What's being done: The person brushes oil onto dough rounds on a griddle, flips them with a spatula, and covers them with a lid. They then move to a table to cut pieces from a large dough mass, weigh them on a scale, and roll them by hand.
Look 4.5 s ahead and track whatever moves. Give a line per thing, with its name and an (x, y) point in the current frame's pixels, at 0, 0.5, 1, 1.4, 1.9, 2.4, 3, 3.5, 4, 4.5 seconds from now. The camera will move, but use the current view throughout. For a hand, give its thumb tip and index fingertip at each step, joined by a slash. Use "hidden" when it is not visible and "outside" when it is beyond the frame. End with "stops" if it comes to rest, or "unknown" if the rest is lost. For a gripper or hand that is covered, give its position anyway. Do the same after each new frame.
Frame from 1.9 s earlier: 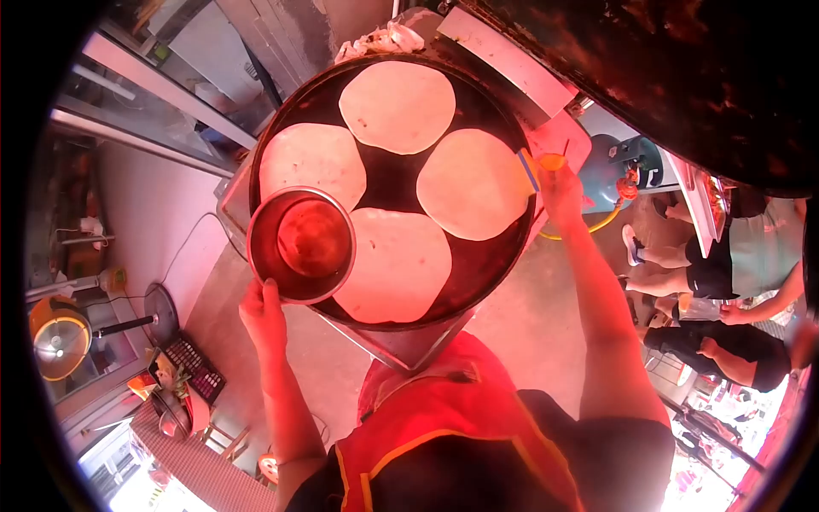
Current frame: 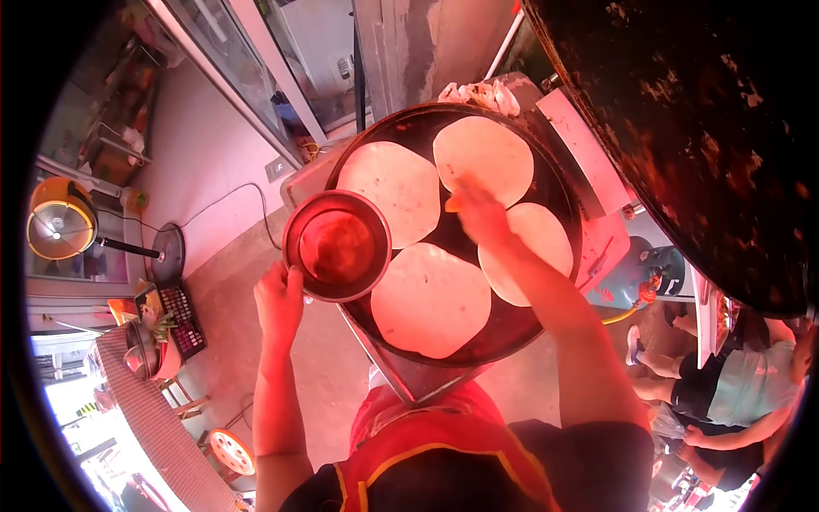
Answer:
metal oil pot: (337, 246) (296, 272) (297, 264) (255, 278) (256, 288) (279, 289) (343, 303) (306, 291) stops
yellow brush with blue band: (457, 198) (458, 182) (317, 242) (402, 152) (395, 191) (406, 254) (351, 308) (426, 334) (372, 327) (427, 294)
left hand: (292, 268)/(293, 282) (256, 291)/(261, 303) (262, 276)/(262, 286) (227, 305)/(229, 313) (227, 316)/(232, 325) (241, 312)/(243, 322) (299, 306)/(295, 310) (264, 302)/(263, 308) (262, 300)/(260, 310) (261, 301)/(258, 312)
right hand: (467, 198)/(463, 189) (465, 165)/(463, 172) (326, 232)/(329, 224) (411, 139)/(411, 143) (411, 181)/(410, 181) (420, 248)/(419, 245) (356, 310)/(367, 296) (458, 332)/(457, 324) (393, 330)/(392, 319) (456, 286)/(457, 278)

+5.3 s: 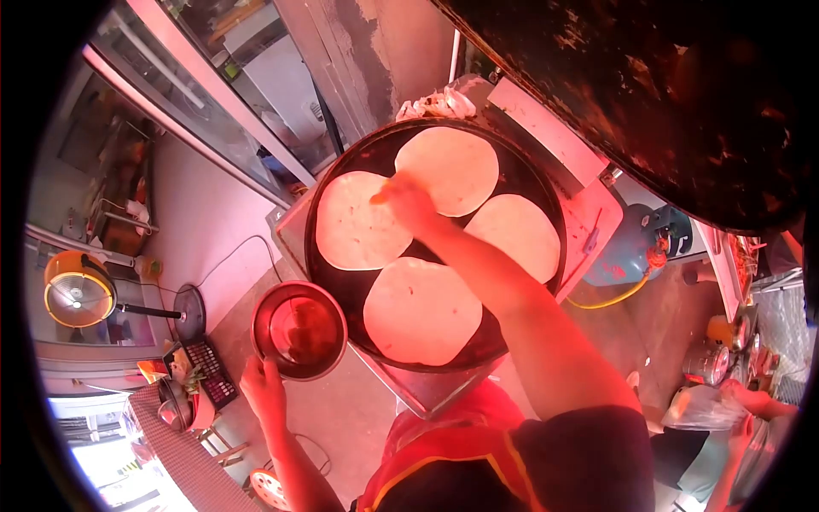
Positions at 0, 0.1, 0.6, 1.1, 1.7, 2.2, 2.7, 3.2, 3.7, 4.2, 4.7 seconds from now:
metal oil pot: (299, 330) (305, 332) (436, 336) (556, 360) (617, 322) (596, 358) (426, 436) (359, 420) (351, 403) (312, 378) (307, 375)
yellow brush with blue band: (381, 197) (384, 194) (491, 360) (572, 370) (625, 329) (610, 362) (451, 440) (389, 413) (382, 392) (338, 373) (332, 370)
metal spatula tongs: hidden hidden (724, 228) (724, 228) (721, 212) (740, 271) (571, 415) (502, 308) (482, 265) (477, 190) (407, 219)
left hand: (266, 358)/(267, 369) (270, 363)/(271, 374) (385, 356)/(378, 360) (525, 366)/(509, 370) (617, 323)/(599, 324) (577, 365)/(565, 371) (384, 452)/(381, 451) (329, 449)/(328, 445) (323, 435)/(325, 449) (280, 404)/(281, 414) (275, 399)/(277, 407)
right hand: (387, 196)/(385, 197) (389, 207)/(384, 193) (496, 362)/(504, 336) (682, 328)/(691, 322) (713, 235)/(718, 233) (725, 280)/(721, 283) (566, 418)/(563, 398) (487, 324)/(481, 317) (476, 282)/(472, 279) (475, 204)/(475, 191) (439, 257)/(445, 222)

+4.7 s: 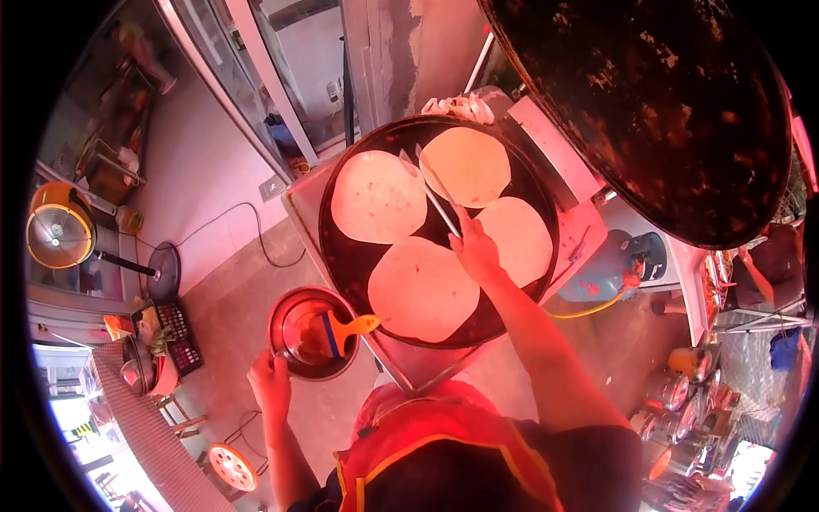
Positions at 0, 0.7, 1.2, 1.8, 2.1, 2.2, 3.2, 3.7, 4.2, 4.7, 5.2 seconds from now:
metal oil pot: (314, 334) (311, 358) (304, 361) (321, 353) (338, 365) (343, 375) (320, 389) (334, 375) (329, 380) (328, 389) (329, 392)
yellow brush with blue band: (340, 332) (335, 353) (329, 356) (349, 345) (366, 355) (370, 364) (345, 386) (365, 370) (358, 377) (358, 387) (357, 390)
metal spatula tongs: (435, 198) (409, 207) (377, 238) (554, 332) (513, 327) (491, 320) (525, 402) (557, 284) (525, 358) (493, 392) (503, 400)
left hand: (277, 356)/(276, 366) (277, 385)/(278, 396) (275, 391)/(276, 401) (291, 383)/(294, 392) (311, 400)/(314, 407) (316, 409)/(320, 417) (288, 415)/(291, 420) (299, 405)/(300, 412) (295, 408)/(298, 412) (294, 415)/(295, 423) (294, 417)/(296, 424)
right hand: (454, 238)/(464, 208) (423, 213)/(416, 211) (424, 251)/(413, 224) (583, 331)/(571, 327) (527, 325)/(520, 329) (498, 316)/(489, 317) (537, 375)/(528, 388) (544, 282)/(537, 281) (540, 366)/(549, 346) (500, 368)/(500, 377) (517, 378)/(519, 387)

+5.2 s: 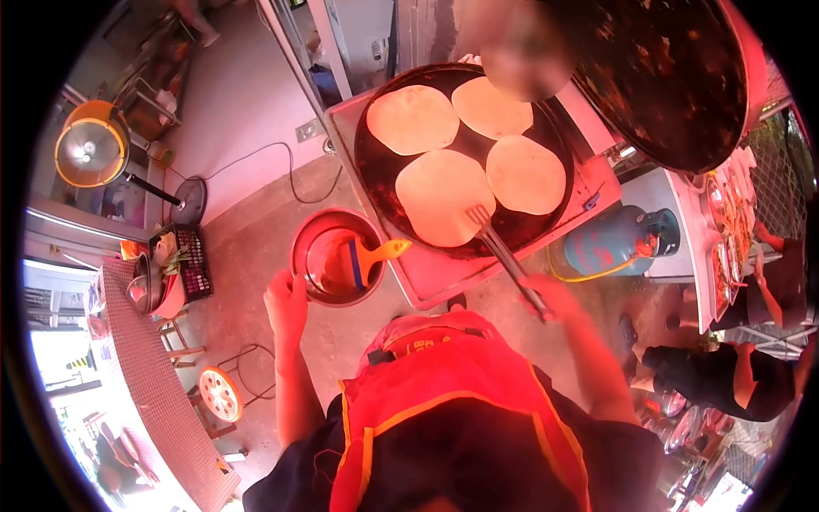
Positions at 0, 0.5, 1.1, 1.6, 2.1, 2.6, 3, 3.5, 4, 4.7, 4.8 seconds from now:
metal oil pot: (338, 257) (325, 267) (321, 275) (344, 249) (368, 242) (344, 254) (339, 258) (382, 234) (519, 210) (585, 209) (570, 209)
yellow brush with blue band: (366, 260) (354, 264) (349, 270) (374, 251) (398, 250) (374, 259) (369, 262) (409, 245) (530, 211) (594, 216) (583, 220)
metal spatula tongs: (509, 262) (489, 166) (496, 177) (544, 266) (525, 259) (518, 279) (496, 280) (632, 304) (695, 235) stops
left hand: (296, 277)/(296, 288) (289, 295)/(290, 307) (285, 302)/(287, 318) (301, 267)/(300, 280) (323, 252)/(320, 264) (302, 269)/(302, 282) (296, 274)/(295, 284) (337, 244)/(332, 257) (502, 216)/(493, 222) (574, 202)/(565, 213) (551, 206)/(540, 214)
right hand: (525, 281)/(526, 295) (497, 172)/(501, 185) (501, 187)/(503, 201) (552, 279)/(548, 291) (529, 270)/(523, 279) (528, 295)/(526, 307) (502, 296)/(501, 307) (630, 316)/(626, 316) (692, 256)/(696, 259) (664, 241)/(663, 210) (639, 238)/(646, 201)

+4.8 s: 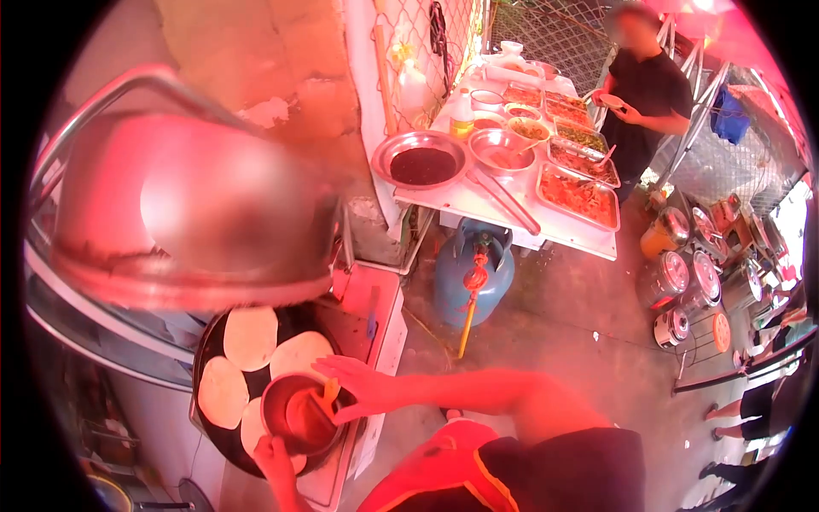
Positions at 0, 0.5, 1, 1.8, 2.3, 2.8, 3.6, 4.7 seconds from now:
metal oil pot: (302, 413) (275, 472) (254, 469) (226, 470) (225, 481) (229, 498) outside outside
yellow brush with blue band: (325, 403) (276, 475) (255, 451) (254, 306) (241, 353) (202, 427) (196, 366) (302, 371)
left hand: (276, 438)/(277, 449) (257, 484)/(258, 486) (240, 483)/(245, 488) (219, 492)/(226, 500) (222, 504)/(229, 511) outside outside outside
right hand: (337, 411)/(316, 369) (277, 482)/(272, 470) (254, 439)/(256, 437) (247, 295)/(254, 299) (234, 344)/(245, 350) (204, 423)/(202, 420) (187, 364)/(192, 361) (295, 359)/(302, 355)

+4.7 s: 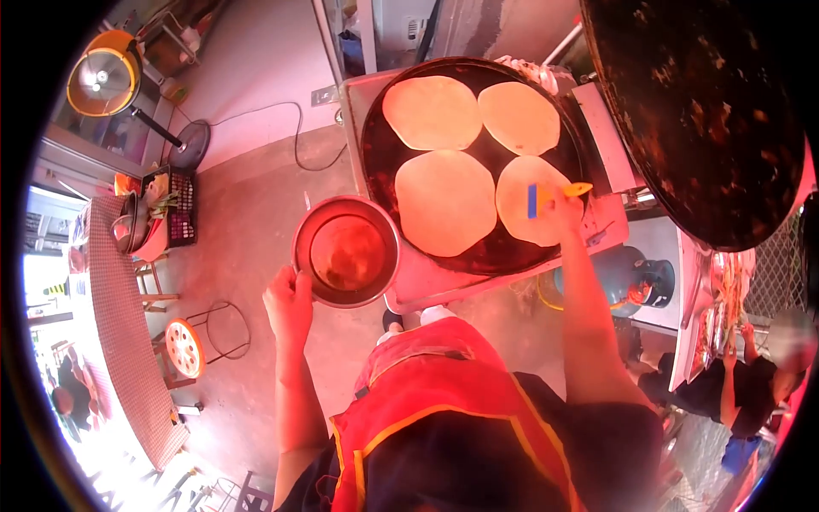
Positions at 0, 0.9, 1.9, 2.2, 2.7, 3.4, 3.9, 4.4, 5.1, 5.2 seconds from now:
metal oil pot: (346, 251) (388, 235) (380, 237) (342, 240) (320, 249) (344, 245) (385, 226) (383, 240) (304, 272) (285, 287)
yellow brush with blue band: (541, 198) (541, 223) (410, 226) (455, 209) (409, 220) (464, 232) (428, 203) (410, 224) (326, 253) (305, 272)
large domed metal griddle lid: (694, 115) (694, 115) (694, 115) (694, 115) (694, 115) (694, 115) (694, 115) (715, 55) (686, 52) (623, 16)
left hand: (300, 275)/(300, 292) (342, 251)/(338, 270) (338, 245)/(333, 254) (302, 255)/(300, 264) (281, 273)/(280, 283) (300, 268)/(298, 277) (335, 236)/(330, 252) (338, 253)/(334, 260) (261, 294)/(267, 300) (246, 312)/(251, 321)
right hand: (554, 189)/(557, 193) (543, 216)/(549, 210) (414, 218)/(418, 219) (479, 193)/(473, 199) (423, 210)/(424, 212) (469, 222)/(470, 220) (417, 208)/(430, 206) unknown

